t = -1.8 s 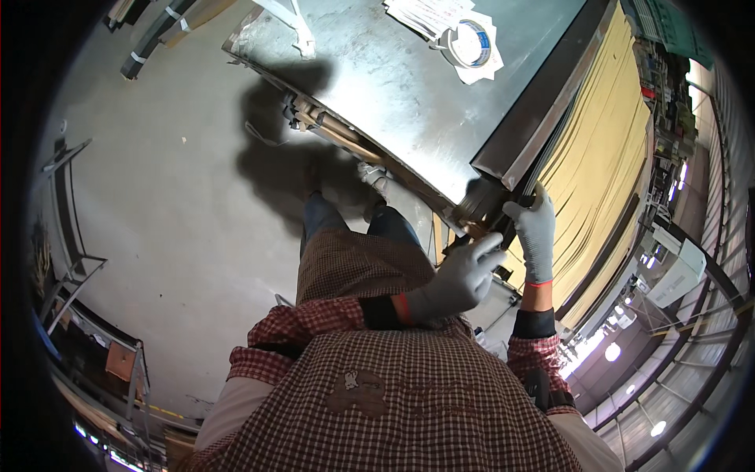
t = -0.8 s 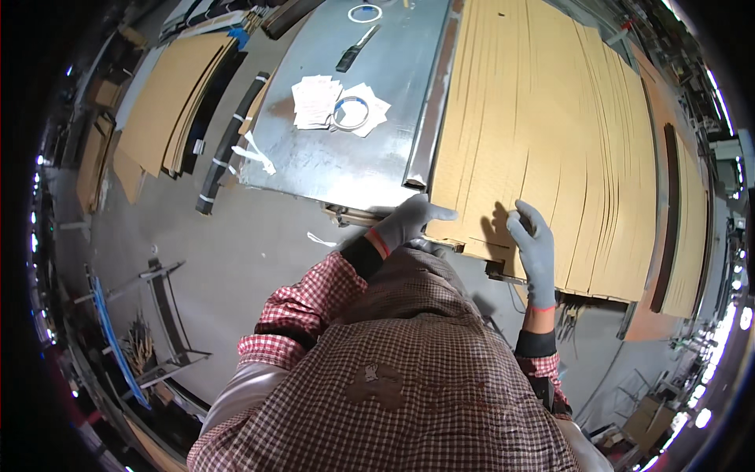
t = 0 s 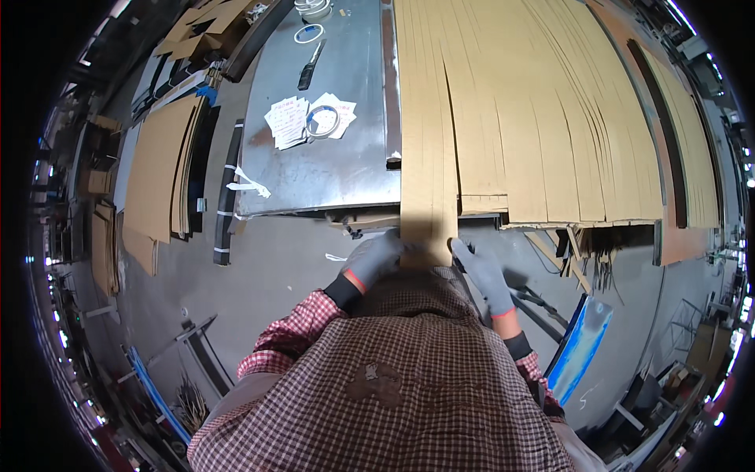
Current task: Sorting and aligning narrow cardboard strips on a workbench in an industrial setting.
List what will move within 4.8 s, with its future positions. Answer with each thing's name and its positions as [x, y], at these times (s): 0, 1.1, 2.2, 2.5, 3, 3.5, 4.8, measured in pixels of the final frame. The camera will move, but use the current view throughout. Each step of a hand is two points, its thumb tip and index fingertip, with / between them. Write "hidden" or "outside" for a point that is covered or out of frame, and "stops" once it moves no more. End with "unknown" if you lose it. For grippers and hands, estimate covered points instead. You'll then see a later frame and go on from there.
bundle of long tan cardboard strips: [425, 118] [428, 110] [426, 113] [432, 126] [434, 124] [406, 121] [414, 127]
bundle of long tan cardboard strips: [474, 94] [474, 94] [474, 94] [474, 94] [474, 94] [474, 94] [467, 74]
left hand: [412, 250]/[421, 237] [434, 235]/[450, 232] [422, 202]/[422, 201] [425, 196]/[428, 200] [425, 180]/[425, 180] [398, 180]/[393, 187] [497, 232]/[479, 202]
right hand: [453, 247]/[455, 246] [448, 234]/[453, 235] [475, 226]/[466, 219] [485, 227]/[465, 219] [464, 221]/[452, 217] [433, 220]/[421, 209] [480, 178]/[495, 170]

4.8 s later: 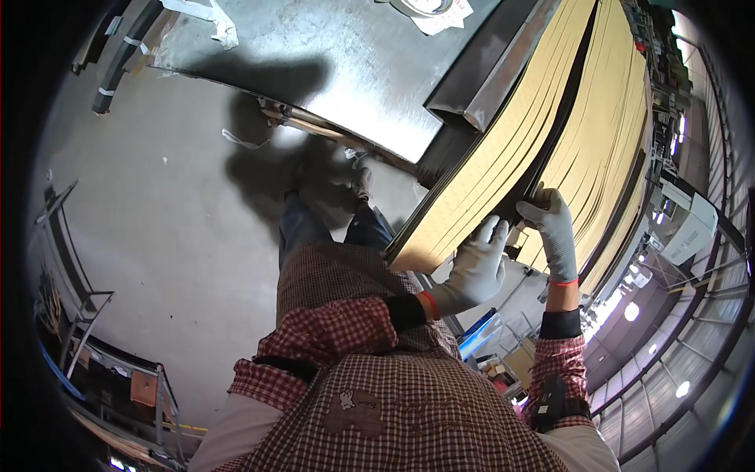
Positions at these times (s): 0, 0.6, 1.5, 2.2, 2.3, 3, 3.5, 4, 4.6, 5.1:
bundle of long tan cardboard strips: [587, 112] [587, 107] [587, 110] [588, 109] [588, 109] [592, 98] [596, 86] [616, 102] [607, 152] [562, 266]
left hand: [499, 260]/[498, 220] [502, 262]/[506, 222] [501, 262]/[505, 222] [501, 260]/[506, 221] [501, 261]/[505, 221] [523, 241]/[521, 198] [503, 202]/[494, 181] [550, 211]/[548, 199] [603, 113]/[616, 150] [609, 104]/[616, 142]
right hand: [519, 203]/[533, 204] [524, 203]/[533, 203] [527, 203]/[533, 199] [526, 202]/[533, 197] [526, 203]/[533, 197] [529, 200]/[538, 192] [525, 198]/[521, 195] [543, 216]/[537, 205] [555, 313]/[558, 282] [434, 444]/[446, 418]

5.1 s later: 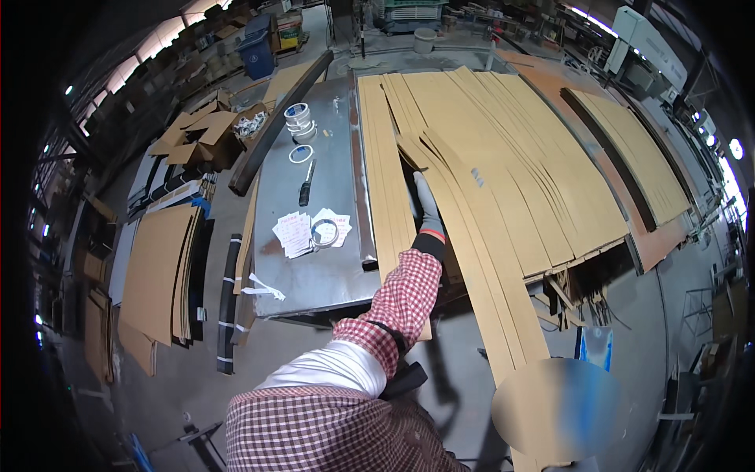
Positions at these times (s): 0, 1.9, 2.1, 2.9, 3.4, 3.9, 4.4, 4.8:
bundle of long tan cardboard strips: [484, 260] [372, 132] [373, 128] [388, 188] [397, 221] stops
left hand: [414, 170]/[461, 161] [361, 79]/[365, 79] [359, 70]/[358, 71] [375, 167]/[374, 153] [384, 310]/[394, 312] [394, 312]/[408, 315] [405, 319]/[412, 316] [401, 317]/[412, 315]
right hand: [548, 471]/[554, 441] [448, 378]/[456, 379] [443, 380]/[448, 376] [444, 347]/[450, 336] [428, 333]/[434, 319] [419, 322]/[415, 317] [423, 324]/[425, 313] [453, 298]/[463, 290]

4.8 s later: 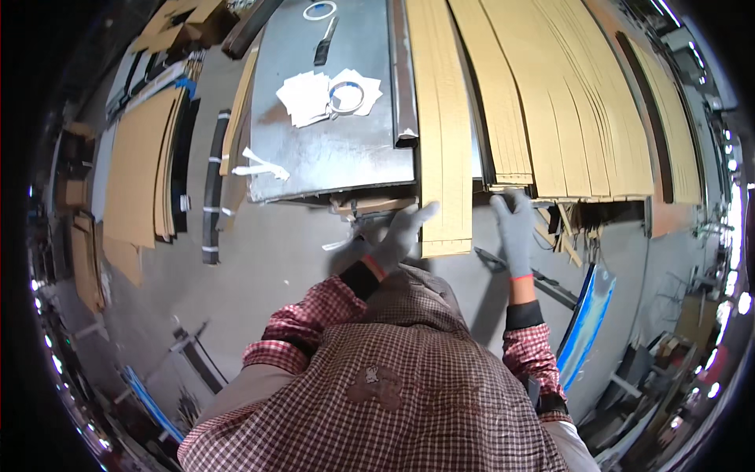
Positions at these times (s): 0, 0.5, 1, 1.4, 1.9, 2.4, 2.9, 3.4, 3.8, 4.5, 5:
bundle of long tan cardboard strips: [493, 73] [494, 63] [496, 63] [493, 60] [502, 74] [498, 79] [503, 72] [509, 90] [509, 80] [435, 28] [430, 33]
left hand: [431, 207]/[442, 206] [388, 213]/[391, 206] [400, 205]/[406, 196] [501, 130]/[502, 134] [519, 157]/[519, 150] [494, 145]/[502, 140] [495, 94]/[526, 112] [467, 44]/[508, 54] outside/[509, 1] outside outside
right hand: [495, 198]/[505, 191] [504, 168]/[516, 167] [514, 166]/[516, 163] [510, 167]/[510, 164] [510, 171]/[513, 165] [534, 182]/[525, 177] [540, 188]/[537, 184] [560, 298]/[562, 282] [520, 384]/[531, 378] [497, 283]/[497, 284] [463, 295]/[466, 295]

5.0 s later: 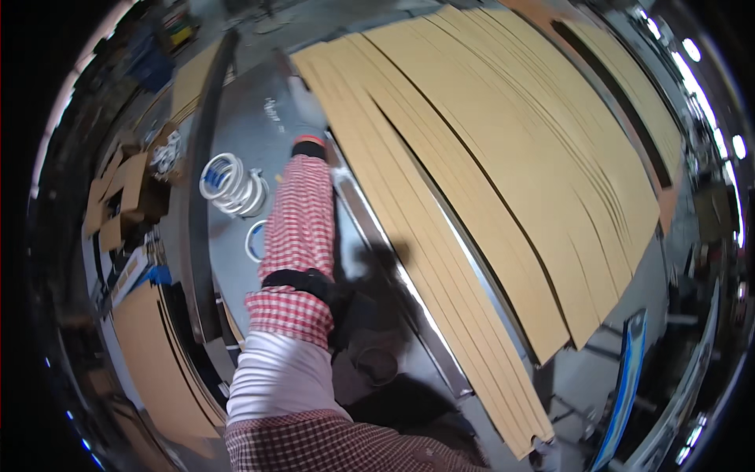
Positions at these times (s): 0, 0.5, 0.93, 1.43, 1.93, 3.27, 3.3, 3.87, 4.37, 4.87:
bundle of long tan cardboard strips: [403, 218] [430, 271] [440, 275] [457, 295] [460, 311] stops
bundle of long tan cardboard strips: [513, 165] [513, 165] [513, 165] [513, 165] [563, 256] [556, 232] stops
left hand: [292, 74]/[319, 63] [273, 56]/[282, 51] [513, 336]/[520, 323] [506, 330]/[495, 323] [569, 404]/[577, 391] [580, 343]/[571, 330] [580, 342]/[572, 327] [583, 339]/[576, 325] [582, 337]/[578, 325] [579, 327]/[571, 313]
right hand: [538, 434]/[538, 423] [525, 432]/[525, 421] [518, 421]/[520, 416] [554, 393]/[542, 391] [570, 326]/[579, 310] [587, 319]/[590, 307] stops

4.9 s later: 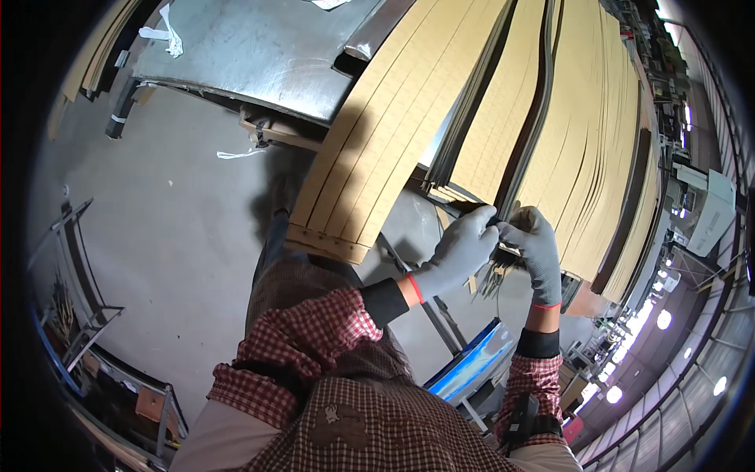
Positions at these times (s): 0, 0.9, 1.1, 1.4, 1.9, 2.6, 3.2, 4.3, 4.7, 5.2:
bundle of long tan cardboard strips: [562, 100] [572, 107] [560, 101] [560, 115] [563, 83] [570, 149] [532, 243] outside outside outside
left hand: [490, 226]/[488, 208] [496, 209]/[488, 206] [487, 213]/[491, 201] [501, 190]/[498, 184] [492, 172]/[493, 170] [537, 93]/[566, 139] [524, 73]/[557, 131] outside outside outside
right hand: [501, 226]/[510, 224] [502, 225]/[492, 221] [498, 233]/[490, 231] [501, 251]/[494, 243] [507, 218]/[498, 206] [502, 352]/[510, 326] [342, 464]/[353, 451] [316, 375]/[322, 358] [332, 345]/[336, 332] [311, 325]/[322, 313]

